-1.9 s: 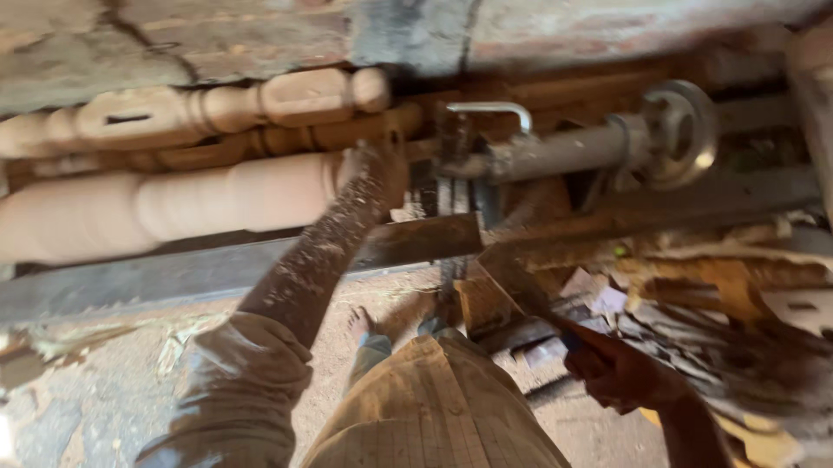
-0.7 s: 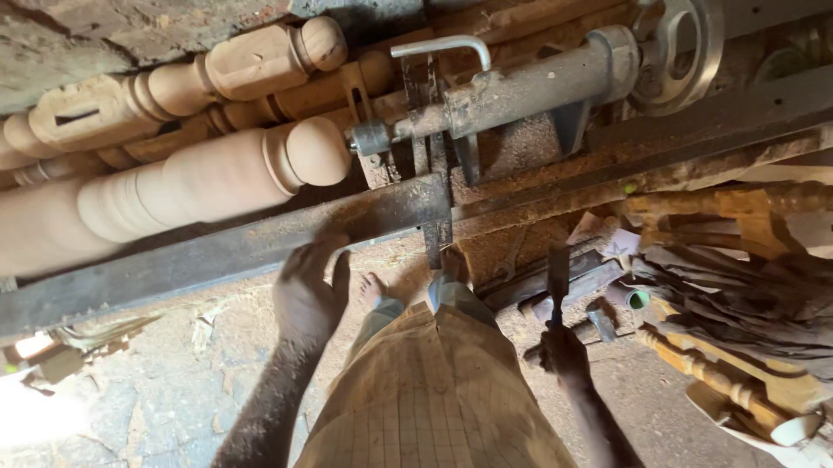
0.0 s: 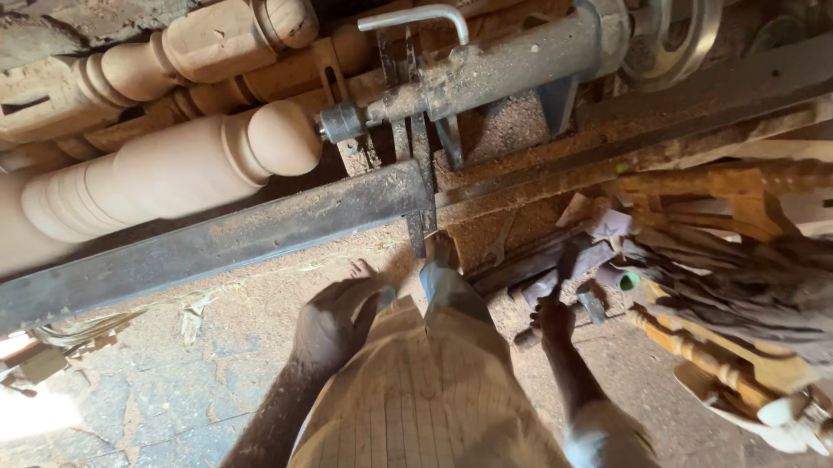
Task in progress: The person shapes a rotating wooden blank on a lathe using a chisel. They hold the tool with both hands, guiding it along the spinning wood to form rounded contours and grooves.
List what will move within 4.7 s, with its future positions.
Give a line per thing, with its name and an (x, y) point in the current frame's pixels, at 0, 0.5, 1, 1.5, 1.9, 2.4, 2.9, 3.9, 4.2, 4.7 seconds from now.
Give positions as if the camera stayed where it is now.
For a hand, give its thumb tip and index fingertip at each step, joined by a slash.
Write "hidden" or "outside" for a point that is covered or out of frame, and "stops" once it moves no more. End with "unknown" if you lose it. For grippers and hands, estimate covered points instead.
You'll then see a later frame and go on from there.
wide flat chisel with blue-banded handle: (560, 283) (545, 270) stops
long dark pointed turning chisel: (423, 162) (423, 162) (444, 210) (424, 302) (369, 316) (379, 293) (398, 277) (410, 278) (413, 276) (413, 266)
left hand: (379, 295)/(382, 285) (365, 327)/(364, 312) (329, 328)/(331, 315) (357, 287)/(357, 259) (359, 222)/(372, 197) (365, 224)/(371, 188) (385, 225)/(376, 180) (387, 226)/(380, 189) (387, 233)/(376, 187) (392, 230)/(376, 181)
right hand: (539, 274)/(529, 288) (474, 205)/(485, 201) (447, 219)/(456, 211) (454, 394)/(467, 362) (402, 383)/(417, 337) (419, 367)/(432, 314) (446, 352)/(452, 292) (458, 351)/(458, 291) (460, 347)/(457, 287) (462, 337)/(463, 277)

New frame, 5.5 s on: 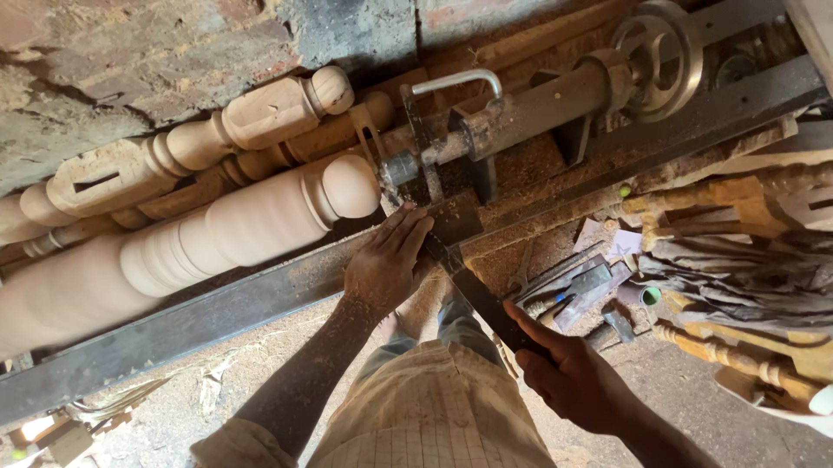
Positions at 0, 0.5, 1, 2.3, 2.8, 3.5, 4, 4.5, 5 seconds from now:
long dark pointed turning chisel: (474, 291) (481, 282) (513, 297) (541, 256) (544, 271) (332, 396) (341, 405) (405, 394) (459, 269)
left hand: (439, 259)/(426, 219) (446, 255)/(426, 211) (440, 221)/(410, 165) (359, 182)/(356, 164) (375, 163)/(381, 144) (295, 350)/(300, 332) (296, 360)/(301, 347) (262, 430)/(265, 401) (314, 403)/(316, 376)
right hand: (518, 356)/(510, 301) (529, 342)/(514, 286) (564, 364)/(558, 314) (604, 332)/(595, 277) (596, 356)/(592, 308) (396, 457)/(400, 397) outside/(416, 442) (407, 466)/outside (448, 295)/(471, 293)

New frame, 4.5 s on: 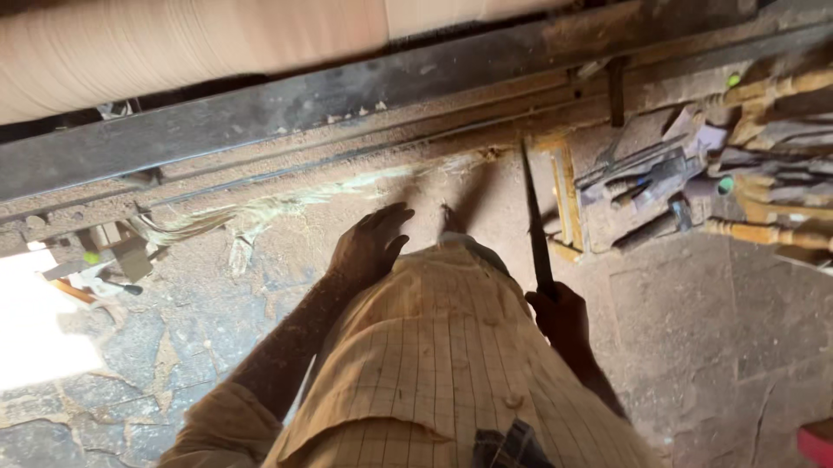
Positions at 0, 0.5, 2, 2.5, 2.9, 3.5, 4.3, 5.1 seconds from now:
wide flat chisel with blue-banded handle: (647, 179) (647, 179) (658, 191) (516, 167) (463, 155) (445, 144) stops
long dark pointed turning chisel: (536, 227) (621, 106) (628, 91) stops
left hand: (402, 241)/(408, 214) (447, 227)/(447, 203) (463, 262)/(460, 246) (456, 201)/(461, 176) (451, 169)/(458, 125) (428, 123)/(442, 96) (419, 122)/(436, 98) (421, 111)/(442, 97)
right hand: (529, 292)/(535, 300) (590, 139)/(609, 140) (656, 185)/(659, 189) (530, 237)/(537, 218) (460, 224)/(480, 174) (437, 206)/(461, 148) (436, 205)/(459, 145) (446, 206)/(468, 148)

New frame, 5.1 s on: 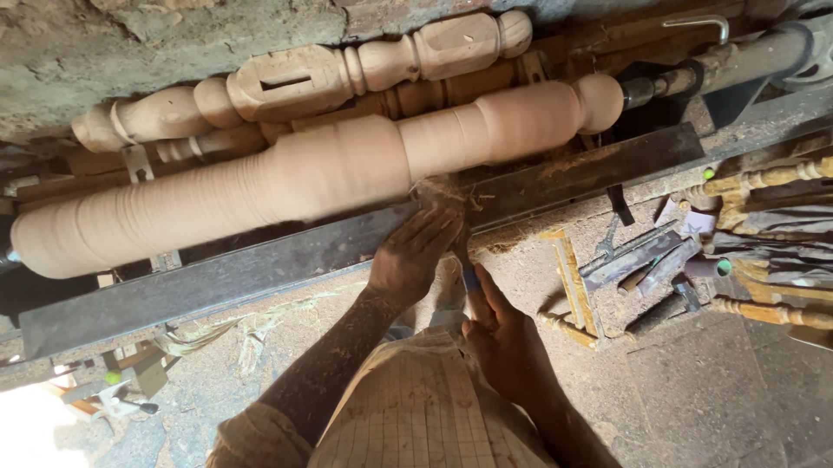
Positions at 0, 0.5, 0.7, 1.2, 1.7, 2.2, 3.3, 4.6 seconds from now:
wide flat chisel with blue-banded handle: (462, 256) (475, 250) (482, 248) (493, 245) (501, 242) (478, 247) (455, 254) (493, 243)
left hand: (438, 236)/(457, 224) (455, 231)/(468, 218) (461, 230)/(473, 215) (471, 228)/(486, 211) (476, 224)/(492, 209) (456, 230)/(473, 213) (442, 230)/(449, 221) (465, 225)/(486, 209)
right hand: (468, 325)/(483, 267) (480, 319)/(494, 261) (486, 314)/(501, 258) (498, 309)/(514, 256) (507, 307)/(523, 250) (484, 317)/(499, 256) (460, 326)/(476, 258) (500, 308)/(514, 254)

